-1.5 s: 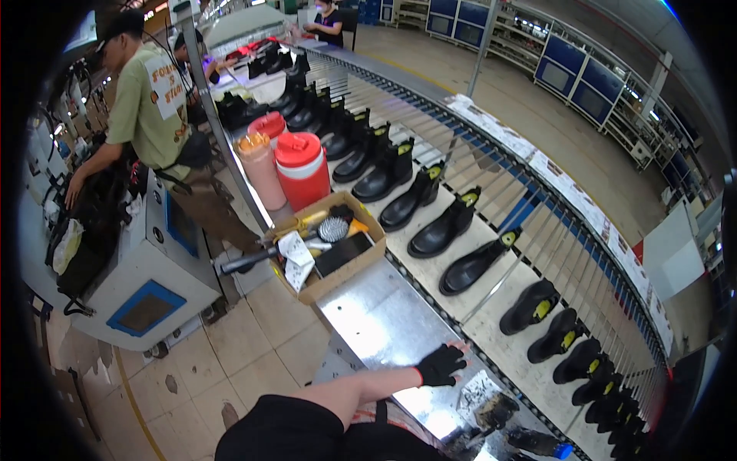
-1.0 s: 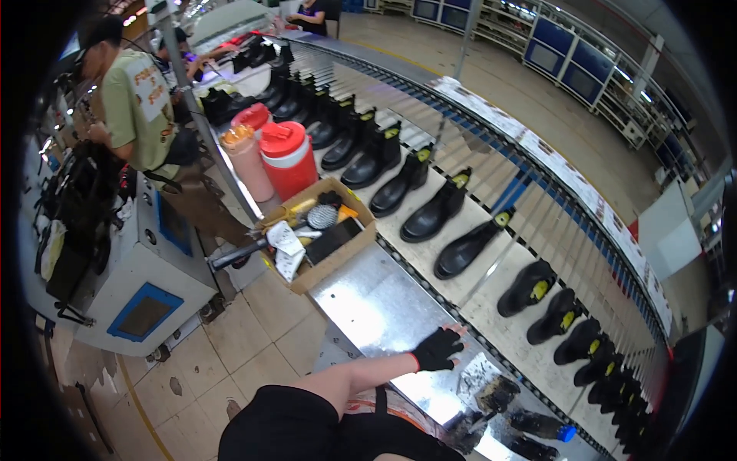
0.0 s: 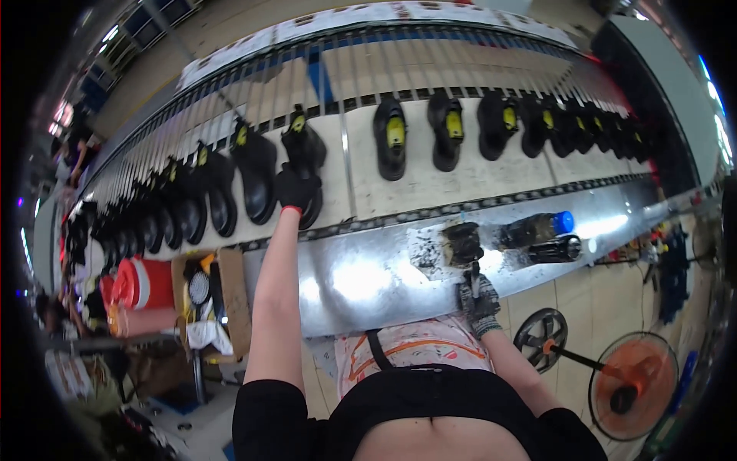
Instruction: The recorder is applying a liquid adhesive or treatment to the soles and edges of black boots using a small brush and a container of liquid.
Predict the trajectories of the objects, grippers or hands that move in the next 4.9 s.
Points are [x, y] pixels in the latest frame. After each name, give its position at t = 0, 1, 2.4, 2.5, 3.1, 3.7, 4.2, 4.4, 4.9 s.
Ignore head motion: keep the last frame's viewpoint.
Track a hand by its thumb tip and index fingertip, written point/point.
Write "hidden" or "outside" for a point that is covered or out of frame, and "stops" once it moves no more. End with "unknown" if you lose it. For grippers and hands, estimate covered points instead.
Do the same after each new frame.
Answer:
black ankle boot with yellow insole: [304, 161] [338, 283] [332, 311] [331, 311] [314, 297] [302, 285] [309, 270] [322, 262] [328, 259]
small applicator brush: [474, 279] [474, 284] [383, 270] [383, 269] [362, 270] [358, 285] [379, 290] [388, 290] [417, 274]
left hand: [318, 181]/[293, 168] [298, 207]/[331, 217] [274, 279]/[322, 302] [274, 279]/[322, 303] [241, 265]/[289, 286] [226, 258]/[266, 274] [232, 232]/[267, 247] [240, 215]/[277, 224] [278, 216]/[276, 211]
right hand: [462, 286]/[468, 280] [464, 293]/[477, 272] [406, 318]/[397, 296] [406, 316]/[397, 294] [381, 303]/[376, 294] [378, 302]/[372, 304] [396, 305]/[394, 306] [410, 292]/[403, 301] [442, 262]/[428, 274]

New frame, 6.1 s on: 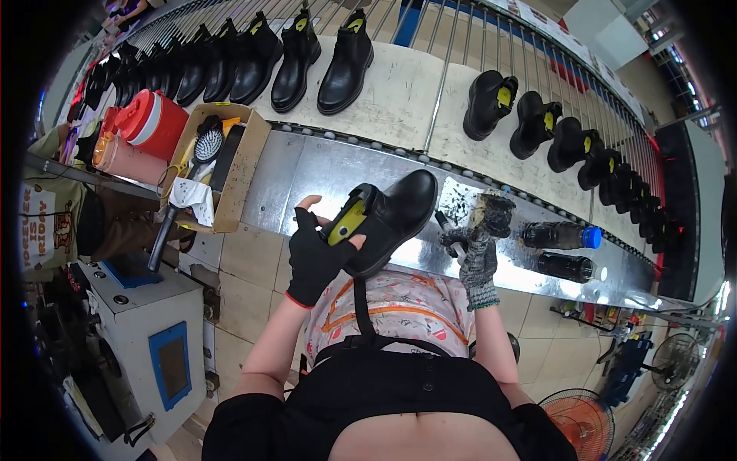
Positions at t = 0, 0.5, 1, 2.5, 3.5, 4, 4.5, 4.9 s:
black ankle boot with yellow insole: [386, 219] [397, 226] [403, 228] [437, 82] [441, 87] stops
small applicator brush: [448, 230] [436, 246] [443, 261] [475, 254] [481, 256] [486, 250] stops
left hand: [358, 237]/[319, 202] [381, 273]/[368, 232] [390, 271]/[374, 232] [425, 87]/[411, 68] [383, 197]/[375, 169] stops
right hand: [458, 240]/[449, 239] [452, 264]/[441, 265] [459, 279]/[447, 280] [465, 259]/[472, 250] [471, 258]/[479, 250] [474, 255]/[480, 248] stops

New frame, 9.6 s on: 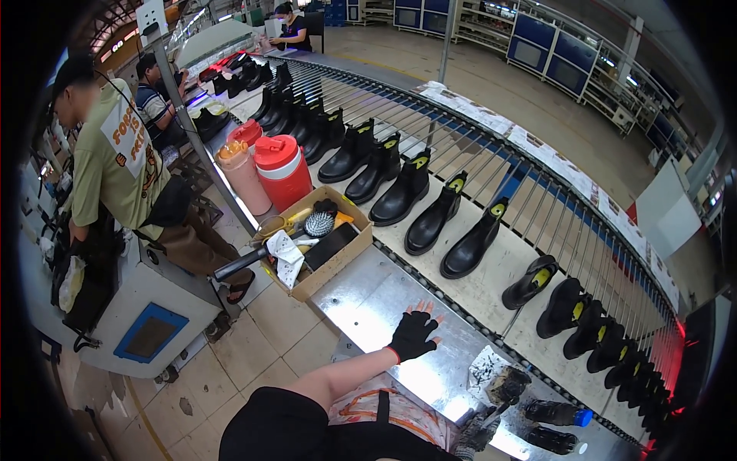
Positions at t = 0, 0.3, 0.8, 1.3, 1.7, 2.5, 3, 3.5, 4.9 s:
black ankle boot with yellow insole: [473, 242] [473, 242] [473, 242] [473, 242] [473, 242] [466, 257] [421, 330] [417, 338] [501, 365]
small applicator brush: [494, 415] [494, 416] [495, 417] [493, 419] [491, 417] [486, 417] [490, 412] [493, 412] [497, 377]
left hand: [438, 340]/[442, 315] [438, 342]/[441, 317] [438, 342]/[441, 316] [437, 342]/[441, 318] [441, 334]/[444, 307] [477, 263]/[465, 252] [428, 343]/[415, 312] [455, 278]/[461, 290] [413, 332]/[432, 355]

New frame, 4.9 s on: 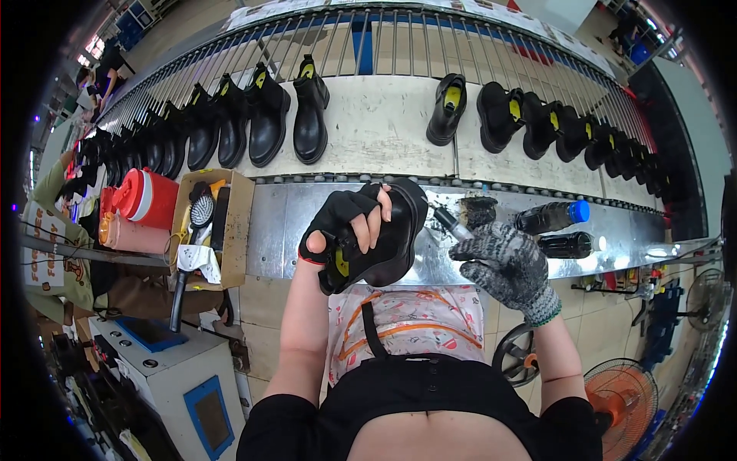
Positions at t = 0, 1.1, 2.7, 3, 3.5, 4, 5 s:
black ankle boot with yellow insole: [378, 236] [346, 225] [352, 208] [358, 220] [377, 237] [376, 241] [382, 234]
small applicator brush: [451, 225] [404, 222] [437, 242] [448, 234] [435, 233] [414, 252] [442, 281]
left hand: [299, 250]/[359, 250] [260, 214]/[321, 223] [315, 162]/[299, 160] [338, 201]/[307, 199] [370, 263]/[329, 248] [364, 289]/[346, 267] [373, 271]/[377, 255]
right hand: [465, 270]/[460, 251] [417, 256]/[416, 247] [451, 235]/[444, 247] [456, 239]/[459, 231] [449, 233]/[437, 244] [429, 258]/[421, 266] [458, 312]/[447, 310]

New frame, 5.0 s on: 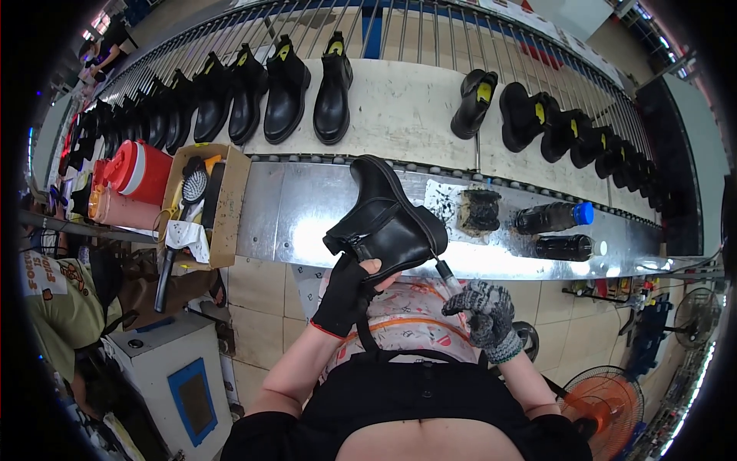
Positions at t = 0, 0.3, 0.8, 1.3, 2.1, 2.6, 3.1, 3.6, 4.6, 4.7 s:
black ankle boot with yellow insole: [387, 221] [376, 204] [410, 74] [426, 89] stops
black ankle boot with yellow insole: [333, 92] [333, 92] [333, 92] [328, 87] [327, 152] [344, 215] [334, 228] [321, 228] [329, 222] [328, 223]
small applicator brush: [448, 277] [478, 261] [475, 245] [475, 253] [474, 243] [471, 254] [472, 261] [446, 216] [398, 199] [399, 199]
left hand: [375, 261]/[379, 244] [361, 245]/[368, 224] [421, 85]/[402, 81] [374, 109]/[331, 92] [345, 196]/[320, 171] [345, 208]/[333, 192] [344, 131]/[362, 162] [292, 171]/[323, 210] stops
right hand: [463, 311]/[450, 308] [484, 274]/[490, 253] [463, 253]/[469, 247] [476, 261]/[476, 250] [465, 250]/[468, 244] [471, 263]/[472, 250] [474, 264]/[484, 245] [459, 252]/[455, 243] [411, 247]/[402, 225] [408, 252]/[405, 229]

